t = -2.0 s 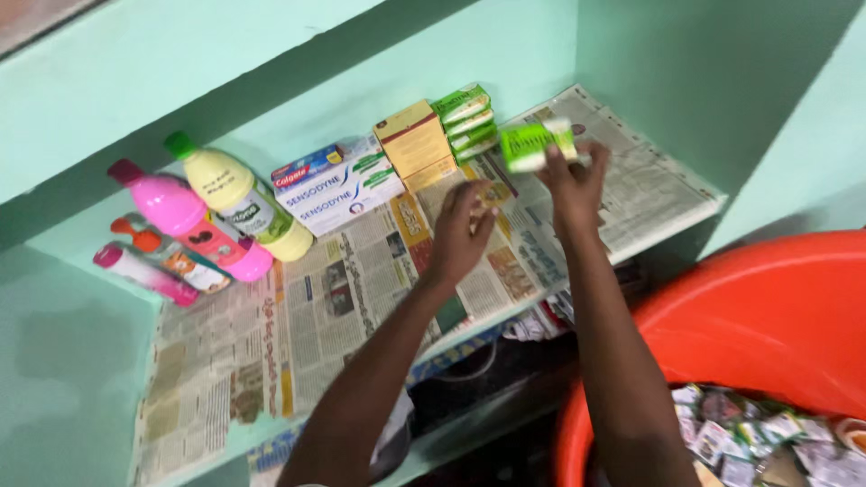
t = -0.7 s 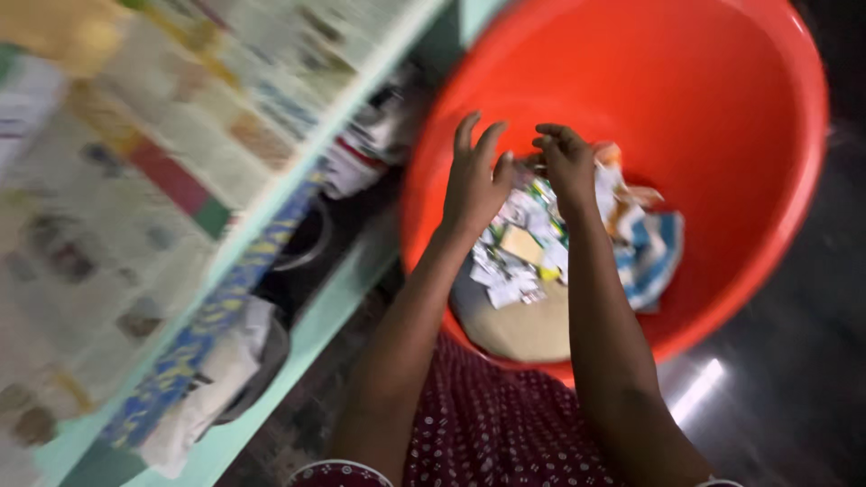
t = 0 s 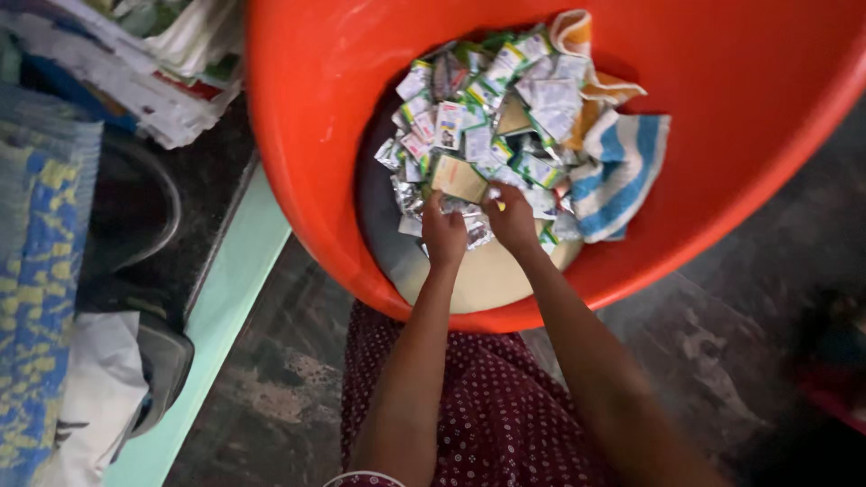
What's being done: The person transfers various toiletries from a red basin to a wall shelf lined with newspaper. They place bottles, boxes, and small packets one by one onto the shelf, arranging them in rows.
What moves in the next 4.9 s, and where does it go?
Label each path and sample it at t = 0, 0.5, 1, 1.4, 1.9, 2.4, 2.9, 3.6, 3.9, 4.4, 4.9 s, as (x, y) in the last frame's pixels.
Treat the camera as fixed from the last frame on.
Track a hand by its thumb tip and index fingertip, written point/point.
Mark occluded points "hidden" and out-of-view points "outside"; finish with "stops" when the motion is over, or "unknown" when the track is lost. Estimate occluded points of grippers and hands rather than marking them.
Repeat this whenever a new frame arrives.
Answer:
red and cream soap box: (459, 179) (459, 194) (137, 215) outside outside outside outside stops
red and cream soap box: (514, 116) (514, 116) (514, 116) (514, 116) (514, 116) (514, 116) (514, 116) (514, 116) (514, 116) (498, 91) (504, 130)
left hand: (456, 214)/(439, 192) (427, 183)/(422, 198) (154, 245)/(118, 215) outside outside outside outside (384, 235)/(374, 223) (427, 202)/(424, 194) (511, 128)/(500, 112) (497, 144)/(515, 137)
right hand: (488, 205)/(493, 189) (495, 176)/(498, 172) (218, 175)/(251, 149) outside outside outside outside (440, 204)/(438, 190) (496, 197)/(496, 187) (521, 95)/(522, 63) (525, 146)/(530, 127)

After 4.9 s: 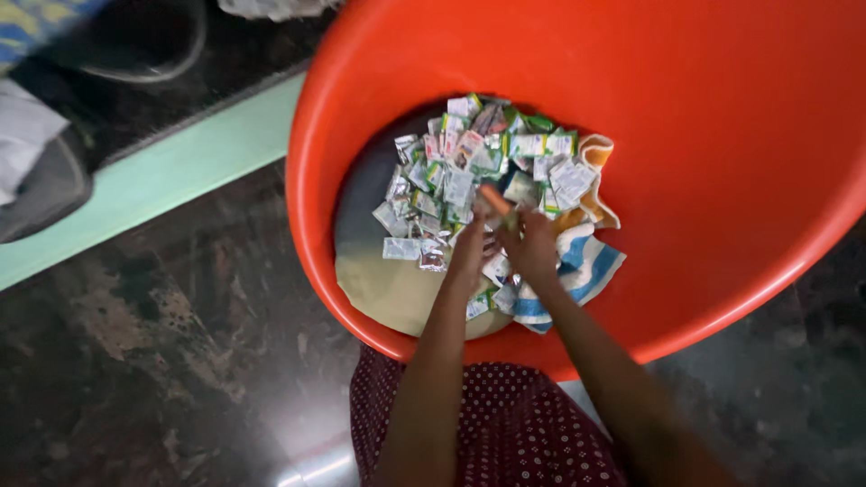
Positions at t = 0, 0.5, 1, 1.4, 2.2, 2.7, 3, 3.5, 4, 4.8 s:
red and cream soap box: (497, 206) (218, 104) hidden hidden hidden hidden hidden hidden hidden hidden
left hand: (478, 214)/(493, 219) (366, 129)/(377, 100) outside outside outside outside outside (393, 199)/(399, 185) (474, 204)/(477, 194) (407, 150)/(395, 159)
right hand: (501, 230)/(514, 219) (435, 87)/(438, 40) outside outside outside outside outside (473, 237)/(467, 230) (500, 204)/(504, 191) (420, 175)/(432, 124)

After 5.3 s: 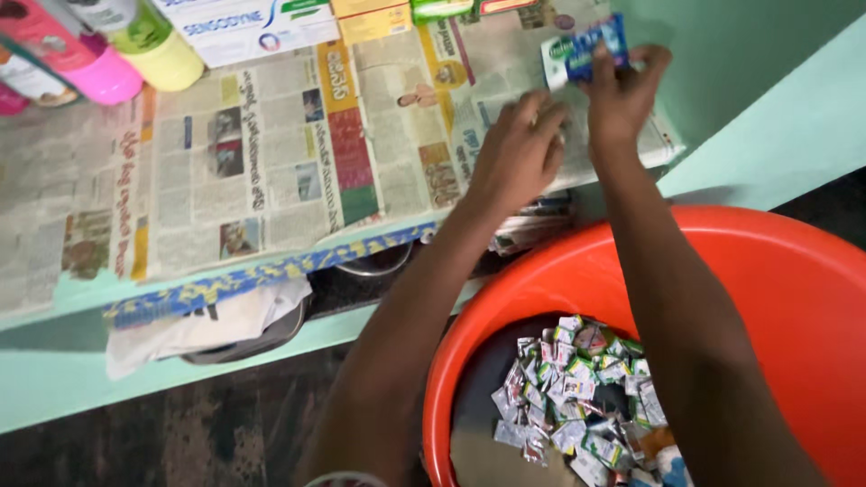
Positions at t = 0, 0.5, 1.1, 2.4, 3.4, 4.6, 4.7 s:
blue Dettol soap bar: (585, 53) (541, 9) outside outside stops
left hand: (558, 142)/(563, 108) (534, 50)/(536, 15) (532, 34)/(526, 12) (522, 20)/(515, 1) (527, 414)/(528, 403) (564, 428)/(557, 426) (563, 417)/(559, 417)
right hand: (604, 48)/(632, 53) (549, 26)/(559, 13) (542, 29)/(532, 2) (538, 14)/(535, 4) (572, 400)/(568, 393) (596, 425)/(599, 406) (604, 432)/(603, 414)

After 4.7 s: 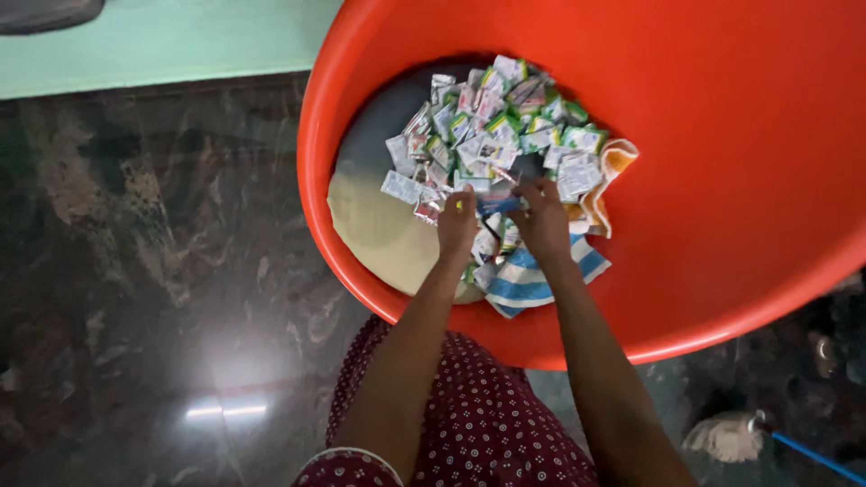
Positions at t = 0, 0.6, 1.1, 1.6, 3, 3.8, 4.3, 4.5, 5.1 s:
blue Dettol soap bar: (499, 204) (401, 83) hidden hidden hidden hidden hidden hidden hidden
dark navy soap bar: hidden hidden hidden hidden hidden hidden (499, 225) (491, 211) (493, 150)
left hand: (474, 197)/(470, 199) (428, 52)/outside unknown
right hand: (510, 214)/(516, 193) (480, 85)/(518, 13) unknown

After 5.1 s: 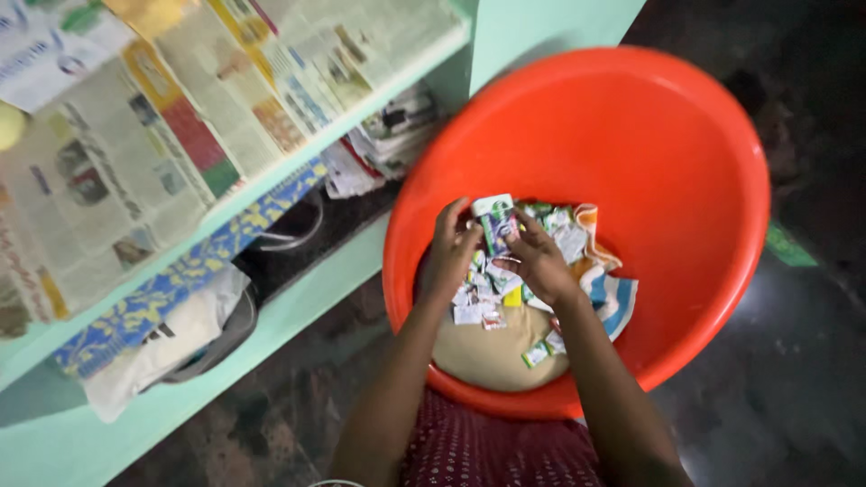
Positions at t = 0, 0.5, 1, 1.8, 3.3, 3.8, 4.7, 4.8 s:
dark navy soap bar: (497, 225) (414, 144) outside outside hidden hidden hidden hidden
dark navy soap bar: hidden hidden hidden hidden hidden hidden (509, 239) (502, 212)
left hand: (479, 230)/(470, 200) (411, 140)/(393, 117) outside outside (480, 310)/(482, 305) (493, 295)/(497, 282) (506, 233)/(511, 229) (488, 208)/(498, 197)
right hand: (512, 237)/(510, 211) (441, 163)/(450, 133) outside outside (508, 315)/(507, 308) (522, 308)/(546, 297) (521, 274)/(514, 251) (526, 240)/(528, 219)

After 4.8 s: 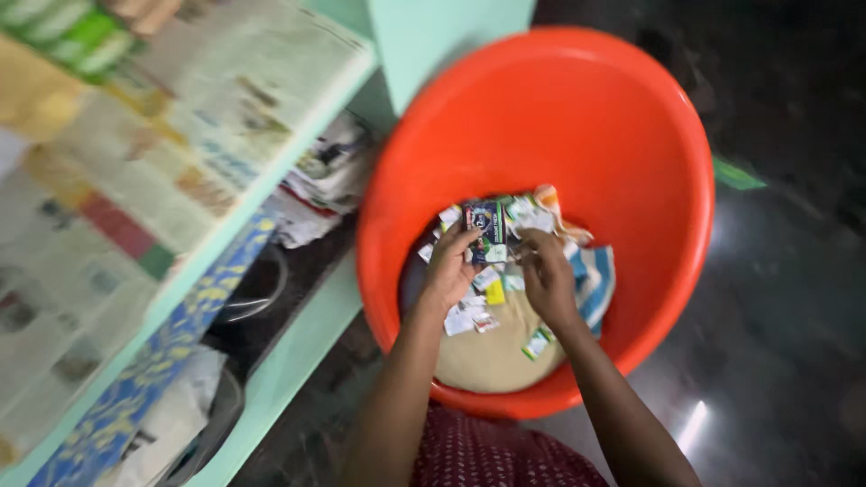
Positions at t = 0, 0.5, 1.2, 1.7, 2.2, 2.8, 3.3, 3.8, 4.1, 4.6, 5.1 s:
dark navy soap bar: (489, 230) (296, 137) outside outside outside outside outside outside outside outside hidden
yellow soap box: (495, 291) (495, 291) (495, 291) (495, 291) (495, 291) (485, 300) (477, 257) (250, 133) outside outside hidden
left hand: (474, 231)/(479, 216) (277, 162)/(237, 127) (183, 3)/outside (254, 37)/(256, 2) (450, 280)/(454, 271) (475, 308)/(473, 300) (467, 251)/(469, 249) (231, 162)/(199, 139) (129, 88)/(92, 32) (156, 68)/(132, 24) (358, 149)/(362, 137)
right hand: (523, 253)/(518, 232) (295, 136)/(304, 86) outside (316, 75)/(309, 63) (516, 291)/(512, 288) (480, 310)/(486, 309) (480, 273)/(493, 249) (279, 127)/(291, 110) outside (160, 19)/outside (446, 175)/(444, 173)

